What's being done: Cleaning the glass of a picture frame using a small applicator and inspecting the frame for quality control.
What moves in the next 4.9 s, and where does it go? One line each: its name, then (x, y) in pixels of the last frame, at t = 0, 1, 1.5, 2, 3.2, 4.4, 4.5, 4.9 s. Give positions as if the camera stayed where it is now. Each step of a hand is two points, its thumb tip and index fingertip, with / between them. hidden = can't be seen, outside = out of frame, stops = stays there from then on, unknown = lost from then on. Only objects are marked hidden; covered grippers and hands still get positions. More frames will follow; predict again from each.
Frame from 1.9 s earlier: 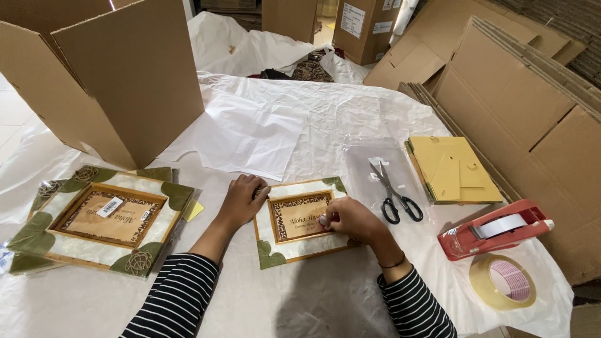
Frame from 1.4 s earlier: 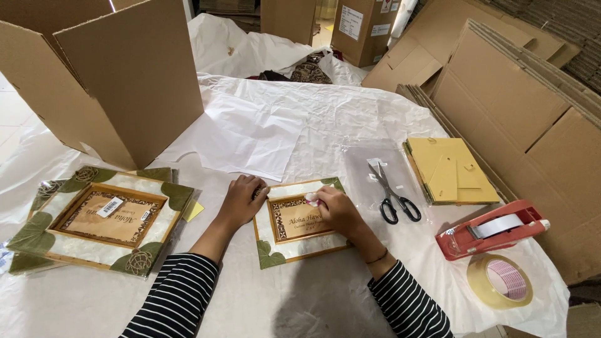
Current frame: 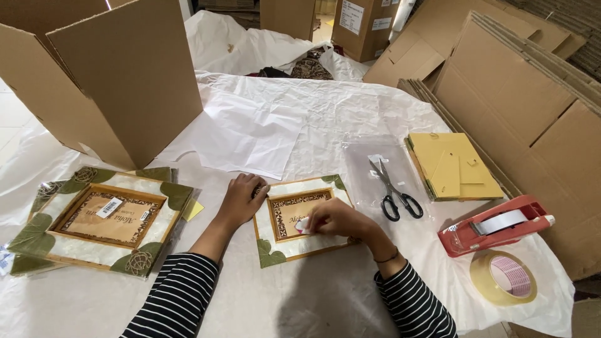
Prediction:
small pink multicolored cloth: (303, 224) (315, 197) (304, 221) (317, 196) (299, 229) (282, 216) (287, 221) (294, 230)
left hand: (268, 188)/(266, 186) (246, 178)/(254, 181) (241, 182)/(239, 189) (241, 189)/(231, 195) (261, 186)/(261, 183) stops
right hand: (313, 230)/(310, 233) (321, 203)/(322, 204) (307, 227)/(306, 227) (323, 202)/(323, 205) (301, 233)/(294, 233) (280, 223)/(272, 211) (281, 225)/(274, 217) (295, 236)/(287, 235)

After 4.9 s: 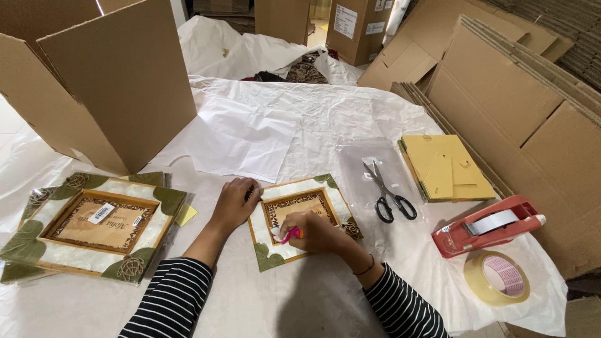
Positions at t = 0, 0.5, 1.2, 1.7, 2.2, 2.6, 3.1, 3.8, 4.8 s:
small pink multicolored cloth: (289, 234) (317, 211) (280, 216) (284, 235) (312, 228) (307, 230) (319, 189) (282, 199) (326, 182)
right hand: (290, 239)/(282, 239) (325, 215)/(325, 217) (284, 221)/(275, 217) (280, 238)/(276, 238) (316, 233)/(313, 233) (313, 235)/(310, 235) (328, 193)/(322, 194) (279, 218)/(271, 202) (330, 184)/(327, 178)

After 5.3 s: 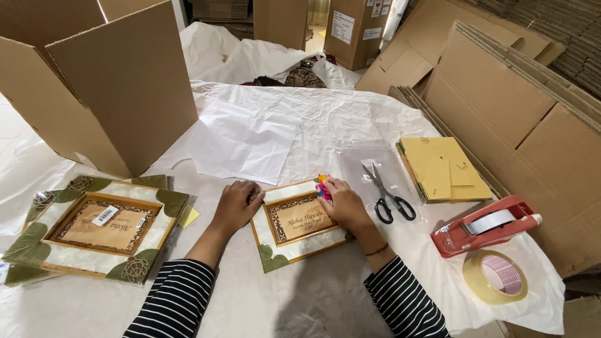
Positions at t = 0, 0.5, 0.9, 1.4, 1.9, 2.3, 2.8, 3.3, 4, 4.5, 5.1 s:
small pink multicolored cloth: (323, 188) (329, 193) (325, 194) (328, 196) (324, 203) (309, 192) (270, 201) (268, 213) (259, 227) (267, 240) (303, 214)
right hand: (320, 196)/(324, 186) (334, 193)/(334, 186) (327, 198)/(327, 194) (333, 201)/(330, 201) (329, 204)/(326, 205) (316, 200)/(306, 188) (286, 209)/(264, 198) (276, 212)/(262, 206) (271, 231)/(260, 232) (272, 252)/(255, 245) (311, 222)/(298, 214)

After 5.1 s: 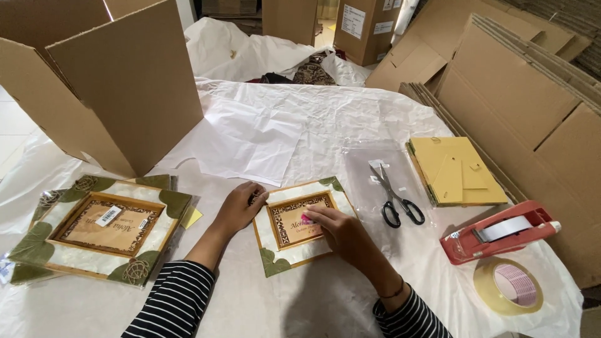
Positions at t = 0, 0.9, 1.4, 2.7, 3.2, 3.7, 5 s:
picture frame with green corners and yellow back: (306, 221) (306, 223) (304, 222) (300, 208) (310, 211) (314, 223) (319, 209)
small pink multicolored cloth: (308, 218) (347, 213) (347, 222) (365, 226) (367, 225) (376, 235) (401, 207)
left hand: (267, 193)/(265, 198) (271, 198)/(266, 195) (271, 198)/(263, 198) (237, 176)/(247, 178) (282, 206)/(279, 193) (289, 219)/(279, 205) (290, 214)/(271, 210)
right hand: (316, 226)/(303, 217) (345, 231)/(349, 213) (323, 239)/(352, 216) (318, 248)/(318, 221) (353, 226)/(362, 224) (357, 244)/(370, 231) (331, 228)/(358, 195)

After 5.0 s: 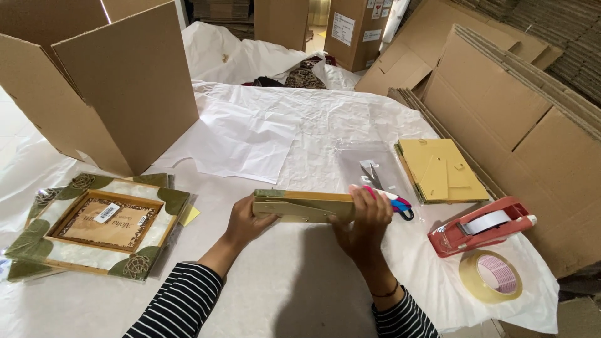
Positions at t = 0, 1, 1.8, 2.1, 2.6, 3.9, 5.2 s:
picture frame with green corners and yellow back: (315, 205) (309, 196) (300, 193) (301, 192) (301, 194) (308, 194) (303, 185)
small pink multicolored cloth: (392, 201) (292, 166) (343, 180) (347, 180) (347, 183) (366, 181) (318, 163)
left hand: (286, 210)/(268, 206) (281, 203)/(265, 199) (280, 201)/(264, 196) (279, 200)/(263, 198) (278, 202)/(261, 198) (278, 201)/(263, 197) (278, 195)/(264, 192)
right hand: (326, 222)/(351, 190) (292, 159)/(282, 149) (345, 173)/(333, 165) (348, 171)/(336, 165) (350, 175)/(338, 168) (367, 173)/(353, 167) (316, 163)/(313, 155)

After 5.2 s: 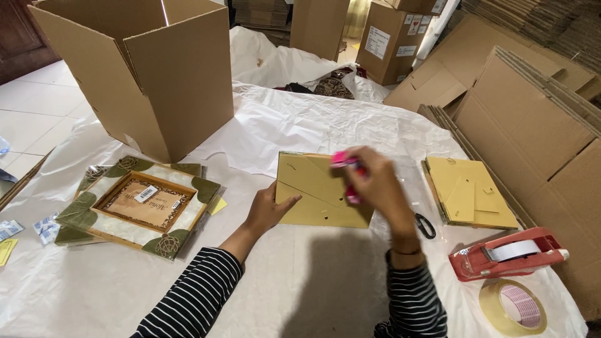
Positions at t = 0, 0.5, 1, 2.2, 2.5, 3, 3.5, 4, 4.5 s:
small pink multicolored cloth: (347, 169) (308, 177) (301, 188) (285, 188) (305, 214) (324, 213) (356, 165) (366, 187) (371, 153)
left hand: (303, 196)/(290, 192) (302, 194)/(290, 190) (303, 194)/(291, 190) (290, 191)/(284, 196) (298, 190)/(288, 194) stops
right hand: (345, 169)/(343, 161) (314, 183)/(308, 186) (311, 194)/(307, 198) (296, 199)/(290, 197) (316, 215)/(313, 215) (335, 215)/(331, 215) (360, 174)/(357, 174) (373, 189)/(368, 188) (367, 149)/(370, 153)

